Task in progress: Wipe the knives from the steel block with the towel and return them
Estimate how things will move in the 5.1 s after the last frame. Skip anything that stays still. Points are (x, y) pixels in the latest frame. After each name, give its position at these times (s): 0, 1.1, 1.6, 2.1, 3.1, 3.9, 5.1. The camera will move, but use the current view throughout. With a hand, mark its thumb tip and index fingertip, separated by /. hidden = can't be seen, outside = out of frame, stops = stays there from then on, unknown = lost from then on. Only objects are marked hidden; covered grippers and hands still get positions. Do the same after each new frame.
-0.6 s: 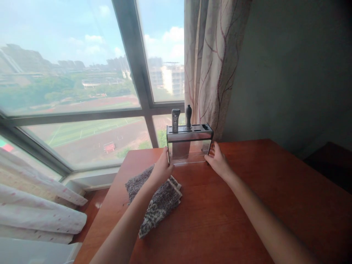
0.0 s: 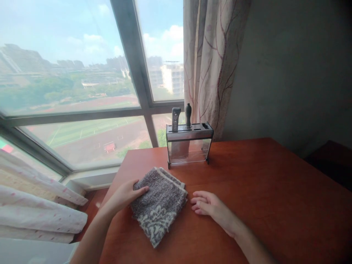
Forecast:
folded grey towel: (159, 205) (193, 182) (202, 200) (200, 194) (203, 195) stops
cleaver with dark handle: (178, 136) (178, 136) (178, 136) (178, 136) (178, 136) (178, 136) (178, 116)
left hand: (149, 186)/(147, 188) (189, 203)/(190, 184) (203, 239)/(211, 220) (211, 240)/(220, 203) (200, 237)/(211, 202) (173, 137)/(172, 129) (184, 101)/(180, 103)
right hand: (195, 202)/(193, 195) (207, 175)/(210, 167) (210, 190)/(199, 195) unknown

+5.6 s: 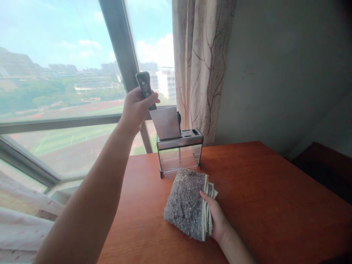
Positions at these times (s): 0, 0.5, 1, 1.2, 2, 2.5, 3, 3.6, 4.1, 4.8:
folded grey towel: (189, 203) (189, 204) (192, 205) (201, 208) (207, 200) (202, 207) (207, 197) (205, 198) (204, 201) (201, 207)
cleaver with dark handle: (161, 117) (153, 98) (172, 171) (182, 196) (184, 201) (183, 197) (184, 200) (187, 203) (183, 207) (178, 200)
left hand: (159, 95)/(157, 96) (141, 72)/(144, 78) (155, 175)/(153, 170) (167, 209)/(165, 205) (176, 214)/(177, 218) (175, 213)/(176, 219) (173, 214)/(175, 223) (175, 222)/(177, 228) (178, 207)/(178, 214) (176, 193)/(174, 198)
right hand: (198, 192)/(189, 193) (198, 192)/(189, 193) (205, 191)/(196, 189) (209, 189)/(201, 184) (211, 189)/(204, 183) (206, 192)/(198, 188) (211, 187)/(204, 183) (209, 189)/(201, 186) (206, 189)/(196, 186) (204, 193)/(195, 190)

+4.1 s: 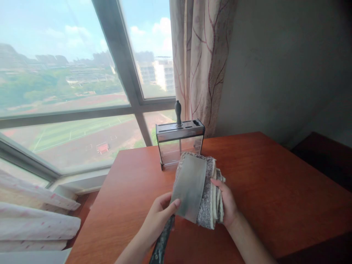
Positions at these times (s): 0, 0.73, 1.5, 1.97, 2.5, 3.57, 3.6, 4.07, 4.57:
folded grey towel: (208, 192) (205, 198) (211, 184) (201, 178) (199, 187) (196, 196) (196, 196) (207, 169) (195, 195)
cleaver with dark handle: (186, 198) (181, 191) (185, 185) (181, 185) (180, 184) (178, 180) (178, 180) (188, 197) (174, 181)
left hand: (182, 199)/(182, 206) (178, 185)/(177, 190) (181, 184)/(179, 191) (183, 183)/(182, 190) (180, 172)/(177, 184) (176, 169)/(176, 179) (176, 169)/(176, 179) (187, 184)/(181, 195) (172, 169)/(171, 179)
right hand: (209, 179)/(199, 177) (208, 184)/(199, 181) (213, 181)/(210, 179) (196, 174)/(200, 162) (192, 181)/(196, 166) (190, 187)/(193, 172) (190, 187)/(192, 172) (205, 158)/(204, 149) (189, 185)/(189, 171)

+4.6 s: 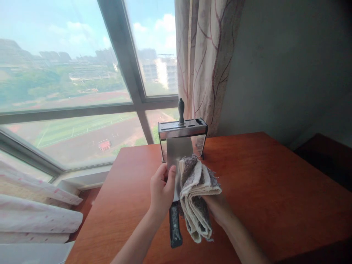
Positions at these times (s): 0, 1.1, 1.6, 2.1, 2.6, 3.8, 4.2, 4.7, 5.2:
folded grey towel: (197, 195) (202, 182) (206, 188) (210, 175) (210, 178) (200, 170) (205, 166) (209, 166) (211, 181)
cleaver with dark handle: (177, 180) (184, 188) (186, 188) (187, 193) (188, 190) (186, 209) (185, 204) (186, 205) (182, 191)
left hand: (175, 168)/(174, 178) (183, 177)/(178, 188) (183, 175)/(179, 186) (183, 181)/(178, 192) (183, 178)/(179, 188) (186, 187)/(189, 186) (184, 184)/(176, 195) (186, 185)/(177, 196) (178, 174)/(177, 183)
right hand: (192, 185)/(192, 170) (205, 168)/(202, 160) (198, 174)/(196, 168) (216, 168)/(209, 167) (204, 175)/(201, 170) (197, 194)/(193, 168) (212, 175)/(203, 156) (214, 173)/(208, 164) (213, 173)/(206, 172)

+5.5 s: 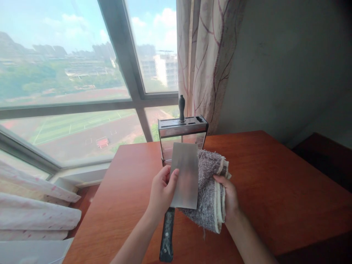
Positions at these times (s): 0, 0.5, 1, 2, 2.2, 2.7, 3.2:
folded grey towel: (211, 190) (211, 182) (218, 186) (195, 165) (192, 168) (186, 208) (197, 161)
cleaver with dark handle: (182, 187) (186, 188) (176, 184) (180, 201) (179, 201) (169, 187) (181, 192)
left hand: (179, 171)/(178, 179) (182, 173)/(180, 182) (173, 169)/(172, 177) (180, 177)/(180, 183) (175, 174)/(176, 181) (170, 169)/(170, 175) (178, 173)/(178, 180)
right hand: (212, 175)/(203, 175) (213, 169)/(199, 170) (229, 177)/(217, 175) (199, 186)/(187, 160) (196, 187)/(184, 164) (197, 235)/(180, 200) (198, 173)/(198, 152)

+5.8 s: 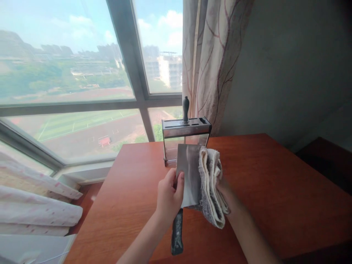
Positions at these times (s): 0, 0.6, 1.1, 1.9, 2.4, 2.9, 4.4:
folded grey towel: (212, 185) (204, 175) (204, 178) (207, 174) (197, 194) (208, 181) (212, 163)
cleaver with dark handle: (189, 187) (189, 189) (188, 188) (189, 189) (180, 176) (189, 193) (195, 202)
left hand: (183, 175)/(179, 187) (188, 182)/(185, 191) (185, 179)/(184, 189) (186, 182)/(184, 191) (176, 170)/(175, 180) (186, 178)/(182, 189) (195, 185)/(187, 194)
right hand: (210, 175)/(203, 172) (201, 163)/(200, 157) (201, 168)/(199, 162) (201, 166)/(199, 160) (192, 186)/(188, 180) (202, 169)/(200, 165) (209, 165)/(208, 158)

